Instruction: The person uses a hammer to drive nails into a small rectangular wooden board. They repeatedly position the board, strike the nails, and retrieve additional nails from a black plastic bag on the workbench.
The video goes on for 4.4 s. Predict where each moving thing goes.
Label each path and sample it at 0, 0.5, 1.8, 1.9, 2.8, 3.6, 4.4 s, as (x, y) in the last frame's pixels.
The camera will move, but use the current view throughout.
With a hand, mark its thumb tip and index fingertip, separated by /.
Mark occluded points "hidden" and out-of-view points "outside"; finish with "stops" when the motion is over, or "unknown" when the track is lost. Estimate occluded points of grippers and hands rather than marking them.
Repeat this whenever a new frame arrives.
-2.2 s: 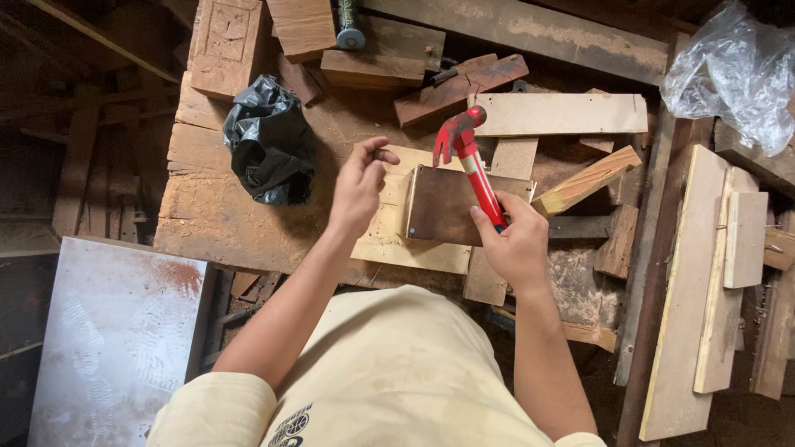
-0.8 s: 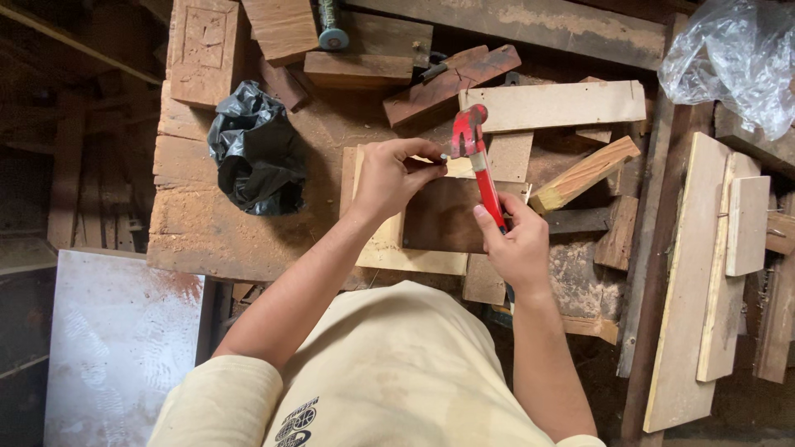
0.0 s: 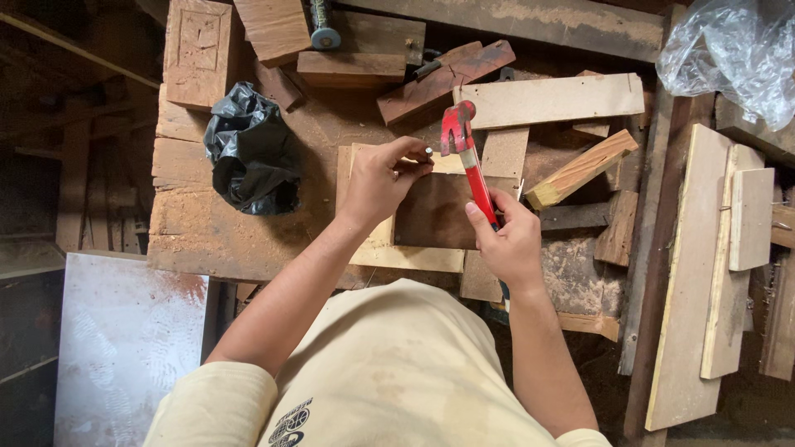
red claw hammer: (476, 180) (487, 196) (482, 200) (482, 200) (513, 213) (512, 211) (502, 213)
small metal nail: (429, 151) (437, 171) (434, 154) (432, 153) (432, 163) (431, 166) (434, 171)
left hand: (424, 167)/(423, 149) (428, 174)/(427, 164) (432, 167)/(427, 156) (430, 167)/(425, 157) (428, 170)/(423, 162) stops
right hand: (469, 204)/(475, 194) (480, 216)/(479, 201) (476, 214)/(473, 206) (477, 213)/(472, 206) (501, 241)/(518, 203) (506, 231)/(518, 198) (495, 236)/(509, 199)

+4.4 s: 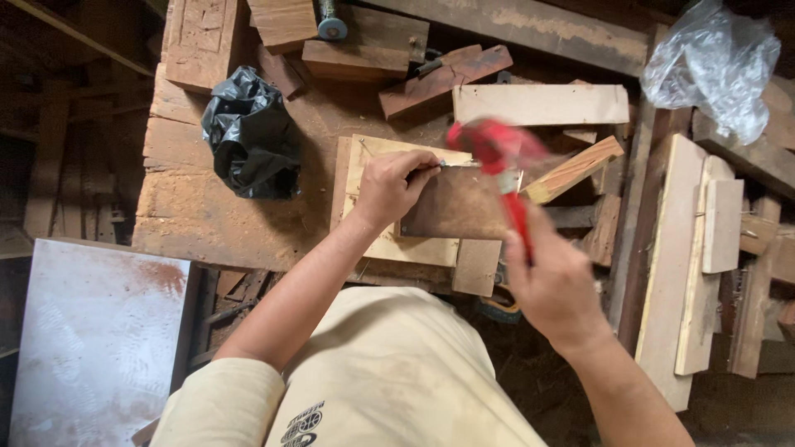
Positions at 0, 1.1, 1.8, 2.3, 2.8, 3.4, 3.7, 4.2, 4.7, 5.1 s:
red claw hammer: (514, 207) (498, 213) (487, 214) (497, 215) (545, 203) (495, 187) (496, 182) (484, 185) (478, 183) (477, 186)
small dark brown rectangular board: (457, 202) (452, 201) (448, 202) (449, 205) (449, 203) (420, 211) (417, 200) (414, 205) (412, 204) (419, 189)
left hand: (433, 165)/(431, 158) (436, 211)/(414, 154) (434, 214)/(403, 151) (435, 213)/(401, 149) (439, 241)/(399, 154) (377, 209)/(424, 135) (396, 217)/(366, 156) (420, 231)/(367, 178) (424, 231)/(365, 181) (429, 231)/(371, 152)
right hand: (506, 230)/(521, 194) (499, 240)/(512, 202) (485, 239)/(495, 206) (491, 236)/(503, 202) (510, 222)/(523, 218) (469, 204)/(480, 195) (464, 209)/(481, 197) (452, 214)/(469, 197) (448, 214)/(462, 200) (447, 210)/(462, 201)

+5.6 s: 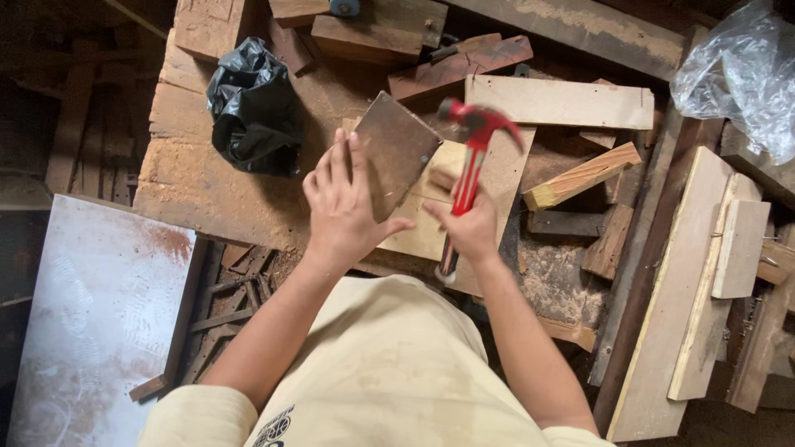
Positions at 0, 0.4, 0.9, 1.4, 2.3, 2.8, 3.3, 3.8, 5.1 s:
red claw hammer: (470, 178) (472, 163) (474, 164) (469, 162) (463, 195) (461, 203) (476, 151) stops
small dark brown rectangular board: (389, 154) (396, 169) (395, 168) (394, 169) (384, 176) (383, 170) stops
left hand: (408, 225)/(350, 132) (369, 224)/(389, 130) (396, 234)/(372, 128) (391, 232)/(374, 129) (336, 174)/(335, 145) (334, 163)/(339, 137) (366, 180)/(345, 137) (369, 183)/(337, 131) (371, 186)/(340, 135)
right hand: (426, 204)/(449, 188) (420, 209)/(453, 179) (422, 213)/(453, 155) (415, 208)/(453, 183) (458, 220)/(469, 201) (442, 221)/(473, 182) (400, 220)/(455, 134) stops

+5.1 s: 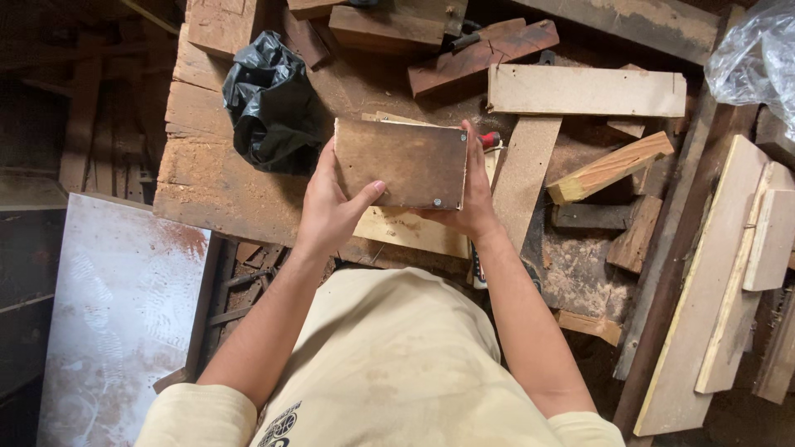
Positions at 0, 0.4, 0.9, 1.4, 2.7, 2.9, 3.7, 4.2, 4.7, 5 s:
red claw hammer: (489, 142) (489, 142) (516, 201) (476, 274) (513, 192) (489, 164) (474, 121) stops
left hand: (381, 182)/(349, 128) (382, 187)/(345, 133) (379, 187)/(343, 137) (377, 189)/(344, 139) (364, 160)/(348, 102) (359, 146)/(357, 103) (359, 143)/(355, 106) (358, 145)/(354, 107) (360, 150)/(343, 104) (423, 167)/(420, 118)
right hand: (410, 214)/(466, 125) (450, 224)/(490, 182) (497, 233)/(506, 215) (487, 321)/(500, 286) (457, 244)/(489, 208) (429, 229)/(472, 169) (434, 213)/(460, 137) stops

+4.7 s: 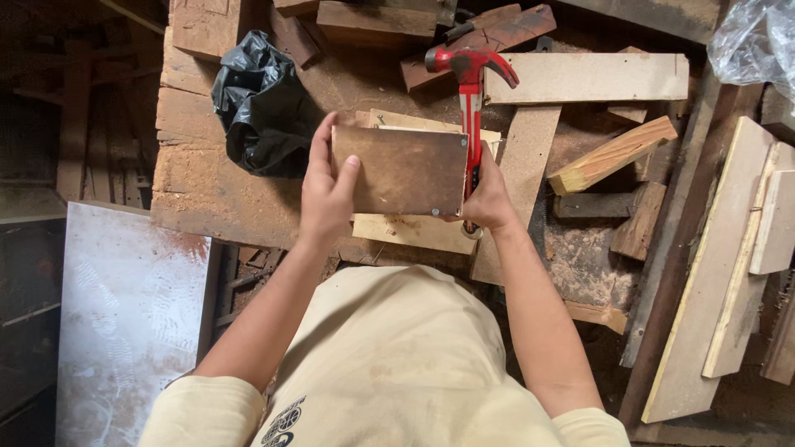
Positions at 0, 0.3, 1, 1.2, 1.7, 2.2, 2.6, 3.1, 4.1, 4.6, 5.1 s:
red claw hammer: (473, 124) (471, 125) (482, 152) (519, 195) (456, 258) (441, 260) (455, 263) (447, 263) (365, 277) (396, 263) (386, 275)
small dark brown rectangular board: (400, 171) (401, 170) (389, 177) (389, 178) (383, 153) (375, 153) (379, 158) (379, 152) stops
left hand: (353, 156)/(333, 111) (419, 172)/(413, 123) (417, 180)/(410, 128) (416, 178)/(411, 127) (410, 155)/(405, 108) (402, 156)/(401, 113) (405, 156)/(403, 110) (408, 153)/(406, 100) (398, 154)/(404, 107) stops
right hand: (433, 214)/(464, 136) (432, 210)/(460, 140) (438, 211)/(471, 152) (467, 231)/(489, 211) (453, 293)/(468, 257) (443, 302)/(456, 259) (452, 305)/(472, 264) (445, 299)/(463, 261) (386, 314)/(378, 287) (402, 306)/(400, 274) (395, 312)/(400, 279)

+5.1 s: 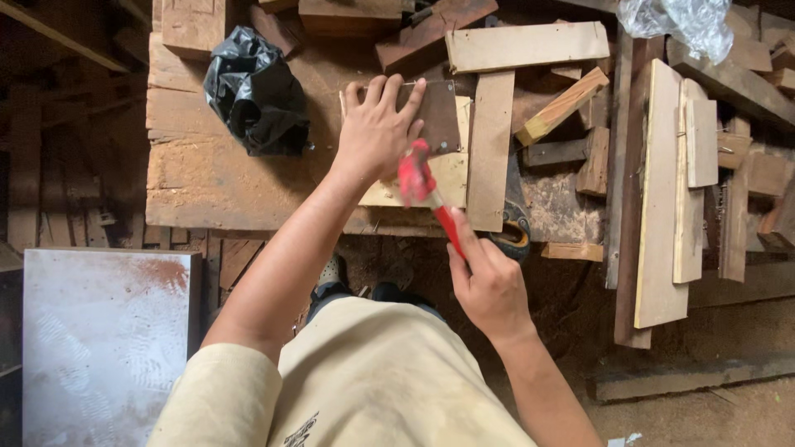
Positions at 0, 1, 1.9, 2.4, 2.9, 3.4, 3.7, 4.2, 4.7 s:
red claw hammer: (442, 214) (478, 200) (469, 199) (520, 204) (497, 150) (495, 153) (497, 158) (523, 170) (523, 170)
small dark brown rectangular board: (401, 120) (403, 121) (403, 121) (402, 117) (419, 133) (420, 126) (436, 115) (457, 119) (444, 115)
left hand: (421, 122)/(420, 79) (422, 119)/(424, 80) (421, 117)/(425, 78) (429, 156)/(407, 66) (397, 125)/(454, 104) (468, 164)/(378, 113) (447, 187)/(404, 76) (445, 189)/(450, 85) (428, 168)/(453, 73)
right hand: (453, 251)/(461, 208) (478, 230)/(495, 192) (467, 222)/(483, 189) (501, 223)/(506, 198) (471, 171)/(489, 147) (462, 175)/(479, 146) (457, 181)/(477, 151) (469, 158)/(511, 98) (460, 169)/(511, 65)

